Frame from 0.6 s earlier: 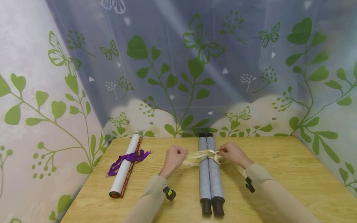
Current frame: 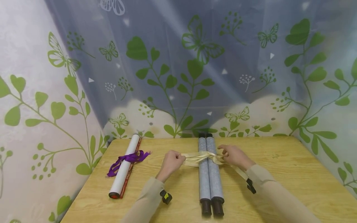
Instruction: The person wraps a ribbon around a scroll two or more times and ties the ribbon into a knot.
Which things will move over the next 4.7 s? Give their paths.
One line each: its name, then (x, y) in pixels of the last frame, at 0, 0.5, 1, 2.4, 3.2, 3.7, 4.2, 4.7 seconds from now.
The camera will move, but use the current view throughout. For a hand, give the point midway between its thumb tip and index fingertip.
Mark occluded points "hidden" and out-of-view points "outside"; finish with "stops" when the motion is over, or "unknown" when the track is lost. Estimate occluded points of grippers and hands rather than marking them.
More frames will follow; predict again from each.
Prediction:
left hand: (180, 158) (180, 159) (176, 163) (174, 152) (195, 158) (206, 162) stops
right hand: (219, 151) (220, 152) (229, 150) (228, 153) (219, 157) (215, 159) (213, 160) (211, 160)

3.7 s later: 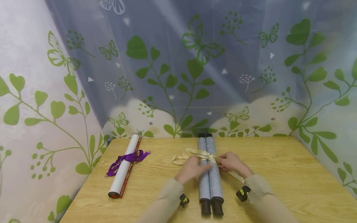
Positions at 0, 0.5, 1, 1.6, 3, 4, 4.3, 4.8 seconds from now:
gray-blue double scroll with dark ends: (209, 173) (209, 172) (209, 173) (201, 173) (179, 166) (137, 153) (124, 150) (105, 153)
cream satin ribbon: (206, 157) (205, 156) (205, 156) (198, 157) (178, 150) (138, 140) (126, 138) (109, 142)
left hand: (206, 162) (208, 161) (208, 163) (201, 164) (177, 154) (140, 147) (128, 147) (111, 150)
right hand: (214, 159) (213, 160) (211, 160) (205, 162) (186, 153) (201, 154) (205, 154) (210, 154)

